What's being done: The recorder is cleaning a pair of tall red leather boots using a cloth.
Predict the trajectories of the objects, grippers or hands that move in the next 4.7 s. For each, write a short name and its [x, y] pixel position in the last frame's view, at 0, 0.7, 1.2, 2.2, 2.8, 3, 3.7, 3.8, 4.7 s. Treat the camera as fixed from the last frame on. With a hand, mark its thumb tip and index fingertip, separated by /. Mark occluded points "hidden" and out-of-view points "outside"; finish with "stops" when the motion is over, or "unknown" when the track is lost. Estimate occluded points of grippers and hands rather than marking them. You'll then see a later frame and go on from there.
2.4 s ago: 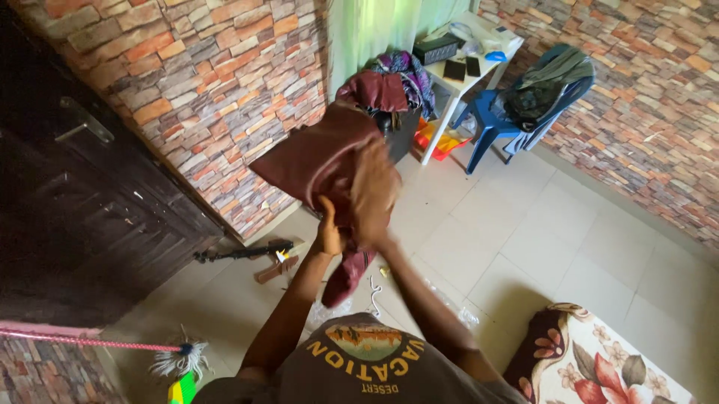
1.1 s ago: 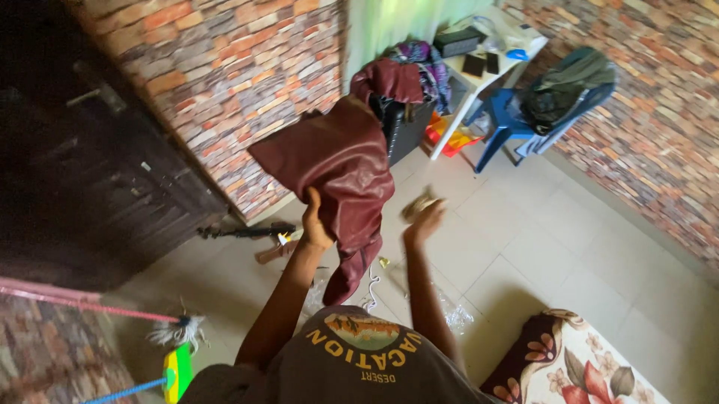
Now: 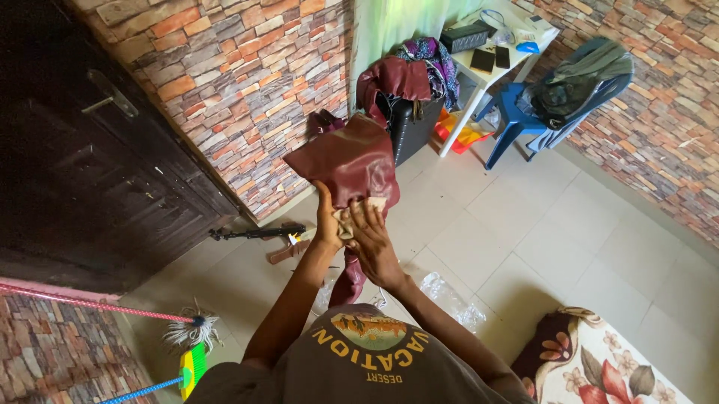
tall red leather boot: [351, 180] [341, 180] [360, 208] [364, 204] [384, 201] [383, 199] [391, 184] [394, 188] [354, 233]
small beige cloth: [349, 220] [391, 212] [399, 133] [433, 181] [449, 157] [420, 168] hidden hidden [360, 166]
left hand: [316, 188]/[357, 197] [293, 172]/[316, 161] [341, 200]/[355, 199] [321, 196]/[331, 183] [327, 180]/[336, 175] [342, 174]/[364, 161] [335, 182]/[359, 168] [336, 183]/[358, 168] [337, 188]/[361, 180]
right hand: [347, 238]/[343, 210] [404, 219]/[395, 209] [384, 183]/[390, 144] [429, 172]/[424, 186] [439, 147]/[437, 146] [431, 175]/[423, 157] [353, 208]/[365, 163] [340, 224]/[354, 164] [364, 186]/[357, 162]

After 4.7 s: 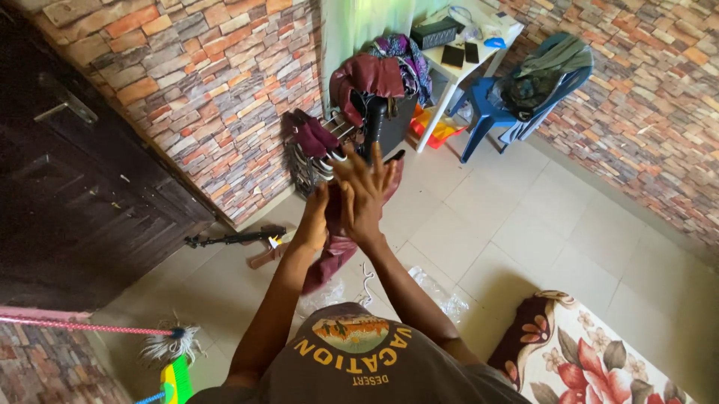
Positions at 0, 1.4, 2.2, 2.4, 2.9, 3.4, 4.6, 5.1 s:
tall red leather boot: [337, 230] [335, 221] [322, 223] [320, 216] [333, 173] [341, 169] [267, 184] [250, 178]
small beige cloth: [340, 163] [424, 183] [366, 191] [361, 198] [388, 185] [391, 175] [327, 235] [360, 230]
left hand: [319, 186]/[343, 177] [355, 191]/[352, 185] [349, 183]/[340, 184] [342, 175]/[334, 173] [279, 142]/[305, 132] [301, 165]/[309, 170] [239, 198]/[244, 181] [231, 197]/[230, 182]
right hand: [345, 183]/[337, 158] [442, 178]/[438, 161] [368, 191]/[358, 172] [366, 191]/[359, 178] [376, 177]/[377, 182] [400, 163]/[394, 164] [325, 242]/[320, 232] [359, 235]/[361, 223]

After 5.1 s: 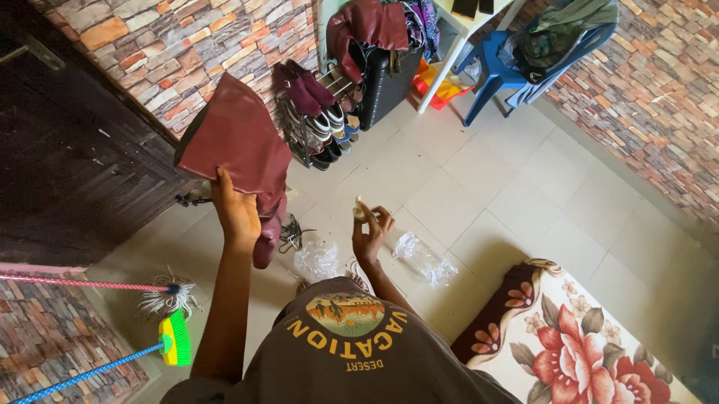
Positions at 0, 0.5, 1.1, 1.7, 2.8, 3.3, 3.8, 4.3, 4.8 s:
tall red leather boot: [242, 151] [304, 151] [345, 210] [347, 184] [332, 194] [333, 152] [324, 161] [338, 177] [294, 192]
small beige cloth: [359, 210] [296, 179] [305, 176] [326, 201] [382, 204] [390, 150] [339, 169] [374, 153] [334, 212]
left hand: [219, 173]/[219, 154] [288, 180]/[289, 167] [319, 182]/[327, 177] [316, 196]/[323, 184] [287, 188]/[305, 178] [341, 207]/[336, 190] [323, 172]/[338, 163] [312, 175]/[336, 167] [252, 169]/[286, 162]
right hand: [358, 214]/[360, 202] [312, 203]/[311, 178] [308, 180]/[289, 159] [328, 208]/[337, 178] [376, 205]/[375, 193] [378, 147]/[378, 143] [350, 171]/[371, 142] [374, 164]/[364, 166] [328, 217]/[329, 196]

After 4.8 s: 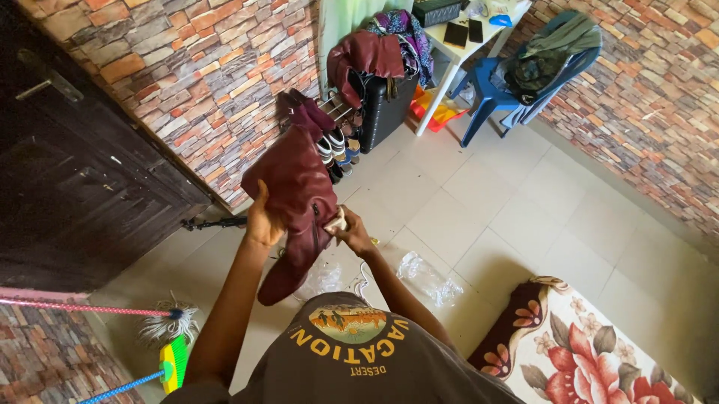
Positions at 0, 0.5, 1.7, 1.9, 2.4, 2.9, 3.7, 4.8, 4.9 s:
tall red leather boot: [298, 202] [313, 207] [297, 178] [293, 178] [284, 177] [305, 187] [320, 186] [297, 175] [297, 173]
small beige cloth: [336, 222] [358, 187] [331, 218] [337, 233] [391, 226] [330, 191] hidden [423, 192] [421, 194]
left hand: [258, 181]/[290, 175] [321, 220]/[328, 209] [322, 189]/[327, 184] [319, 188]/[321, 183] [305, 187]/[302, 176] [301, 199]/[317, 195] [312, 193]/[329, 191] [300, 175]/[319, 161] [298, 175]/[318, 160]
right hand: [330, 227]/[331, 208] [348, 188]/[349, 177] [332, 226]/[345, 197] [340, 236]/[353, 211] [391, 222]/[394, 213] [356, 199]/[360, 170] [370, 191]/[350, 202] [437, 193]/[416, 175] [434, 196]/[423, 176]

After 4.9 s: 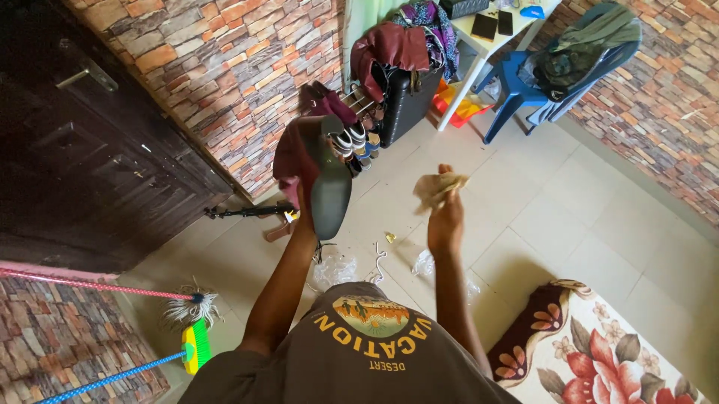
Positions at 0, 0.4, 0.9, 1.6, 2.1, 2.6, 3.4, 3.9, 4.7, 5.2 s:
tall red leather boot: [312, 166] [311, 159] [322, 174] [296, 165] [298, 174] [343, 199] [404, 159] [387, 134] [349, 125] [336, 143]
small beige cloth: [438, 189] [328, 216] [344, 233] [366, 197] hidden hidden hidden hidden hidden hidden
left hand: [313, 168]/[333, 153] [313, 169]/[333, 151] [308, 164]/[332, 151] [338, 166]/[331, 159] [324, 173]/[323, 188] [368, 216]/[371, 207] [366, 209]/[355, 201] [375, 175]/[347, 128] [332, 108]/[333, 111] [333, 100]/[331, 101]
right hand: [452, 190]/[441, 169] [338, 227]/[351, 185] [333, 261]/[324, 246] [360, 207]/[358, 190] [397, 223]/[397, 243] [358, 259]/[383, 211] [432, 191]/[438, 159] [421, 149]/[418, 125] [379, 135]/[370, 123] [385, 154]/[381, 158]

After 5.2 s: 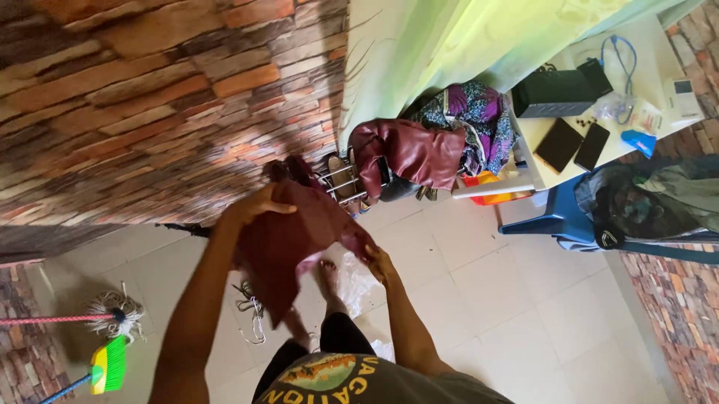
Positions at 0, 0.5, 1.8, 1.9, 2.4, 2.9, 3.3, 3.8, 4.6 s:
tall red leather boot: [290, 238] [301, 203] [316, 193] [315, 182] [316, 186] [326, 190] [329, 186] [311, 189] [311, 189]
tall red leather boot: [407, 154] [407, 154] [407, 154] [407, 154] [407, 154] [407, 154] [407, 154] [422, 162] [337, 174]
left hand: [293, 206]/[299, 190] [308, 183]/[306, 156] [310, 178]/[302, 157] [309, 174]/[297, 157] [282, 195]/[272, 202] [297, 188]/[274, 196] [304, 194]/[275, 187] [336, 185]/[335, 168] [311, 172]/[303, 172]
right hand: [363, 246]/[359, 240] [359, 216]/[356, 213] [346, 211]/[345, 212] [338, 202]/[334, 204] [337, 186]/[343, 185] [354, 191]/[364, 191] [425, 221]/[422, 223] [447, 187]/[447, 188] [320, 221]/[321, 209]

